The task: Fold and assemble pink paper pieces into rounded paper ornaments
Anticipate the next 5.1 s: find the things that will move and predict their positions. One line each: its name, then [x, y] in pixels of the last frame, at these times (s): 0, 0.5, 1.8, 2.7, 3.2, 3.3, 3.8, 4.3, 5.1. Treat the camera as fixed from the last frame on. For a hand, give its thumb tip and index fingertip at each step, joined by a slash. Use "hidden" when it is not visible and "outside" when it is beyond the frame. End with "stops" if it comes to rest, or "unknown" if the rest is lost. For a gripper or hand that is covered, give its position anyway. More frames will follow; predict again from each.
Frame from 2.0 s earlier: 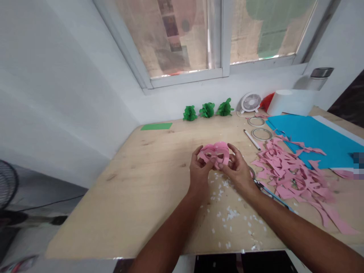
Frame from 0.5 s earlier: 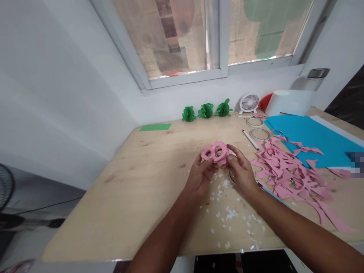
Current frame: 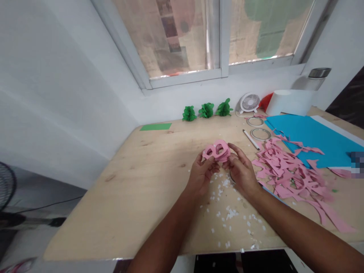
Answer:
left hand: [216, 158]/[212, 152] [215, 158]/[206, 149] [218, 164]/[220, 161] [218, 163]/[219, 156] [219, 163]/[220, 151] [218, 163]/[219, 150] [220, 167]/[218, 160] [224, 171]/[221, 162] [224, 173]/[219, 170]
right hand: [229, 158]/[229, 145] [227, 158]/[231, 144] [223, 162]/[225, 146] [224, 161]/[225, 147] [224, 161]/[225, 147] [225, 160]/[225, 147] [228, 158]/[227, 145] [227, 159]/[227, 144] [225, 160]/[225, 145]

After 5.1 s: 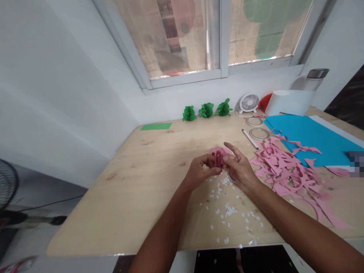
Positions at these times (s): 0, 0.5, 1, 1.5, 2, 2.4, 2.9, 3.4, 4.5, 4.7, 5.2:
pink layered paper ornament: [219, 156] [216, 160] [219, 157] [218, 154] [216, 153] [218, 155] [218, 154] [219, 155] [220, 157] [219, 157] [211, 159]
left hand: [223, 170]/[218, 168] [216, 164]/[211, 163] [218, 166]/[216, 164] [217, 164]/[214, 161] [216, 162]/[213, 167] [218, 163]/[217, 169] [219, 163]/[218, 168] [211, 164]/[219, 160] [216, 162]/[218, 161] [215, 163]/[217, 153] [214, 164]/[211, 149]
right hand: [223, 158]/[224, 144] [224, 157]/[224, 143] [223, 159]/[223, 145] [222, 160]/[223, 145] [218, 163]/[223, 145] [220, 166]/[223, 147] [223, 164]/[223, 148] [220, 163]/[220, 148] [223, 163]/[220, 149] [222, 163]/[220, 149] [220, 167]/[218, 151]

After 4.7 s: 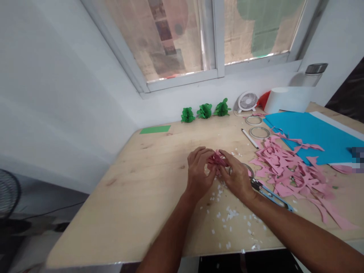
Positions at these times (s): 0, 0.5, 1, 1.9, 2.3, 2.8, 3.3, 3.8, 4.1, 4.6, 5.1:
pink layered paper ornament: [218, 159] [210, 162] [208, 167] [209, 180] [208, 183] [213, 172] [219, 162] [213, 161] [212, 161] [213, 155] [212, 156]
left hand: [214, 165]/[215, 155] [213, 167]/[209, 152] [213, 168]/[211, 157] [214, 169]/[212, 166] [214, 170]/[213, 168] [213, 163]/[212, 156] [216, 166]/[215, 158] [208, 159]/[207, 160] [206, 157]/[205, 157] [215, 160]/[214, 157] [210, 158]/[207, 154]
right hand: [221, 165]/[218, 151] [219, 169]/[216, 152] [217, 172]/[214, 153] [216, 169]/[211, 155] [215, 171]/[209, 157] [221, 161]/[217, 151] [228, 154]/[226, 148] [223, 158]/[220, 151] [219, 162]/[218, 154] [224, 158]/[224, 147] [216, 165]/[216, 156]

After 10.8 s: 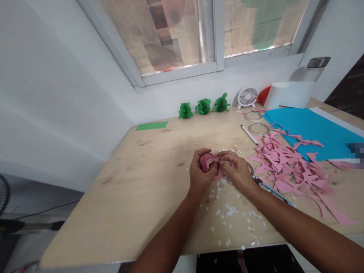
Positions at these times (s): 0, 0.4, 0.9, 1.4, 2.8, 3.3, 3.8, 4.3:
left hand: [218, 163]/[210, 152] [218, 165]/[212, 154] [219, 166]/[214, 154] [219, 164]/[211, 153] [213, 163]/[208, 150] [207, 156]/[204, 147] [207, 155]/[207, 152] [216, 160]/[214, 158]
right hand: [220, 162]/[218, 167] [220, 161]/[219, 165] [219, 162]/[218, 165] [221, 163]/[221, 166] [217, 161]/[215, 155] [221, 156]/[220, 153] [220, 157]/[219, 154] [224, 158]/[222, 156]

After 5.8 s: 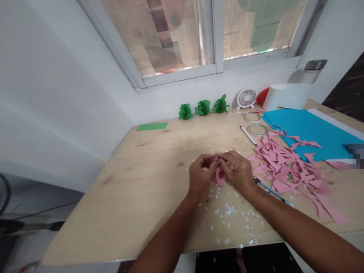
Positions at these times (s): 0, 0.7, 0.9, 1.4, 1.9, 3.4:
pink layered paper ornament: [219, 169] [218, 169] [219, 169] [218, 167] [216, 164] [212, 160]
left hand: [218, 162]/[216, 160] [217, 161]/[216, 159] [217, 161]/[217, 159] [215, 159]/[213, 157] [211, 157]/[210, 154] [210, 157]/[209, 152]
right hand: [221, 160]/[216, 159] [220, 160]/[217, 160] [221, 160]/[217, 160] [227, 156]/[224, 157] [226, 156]/[223, 156] [216, 168]/[210, 157]

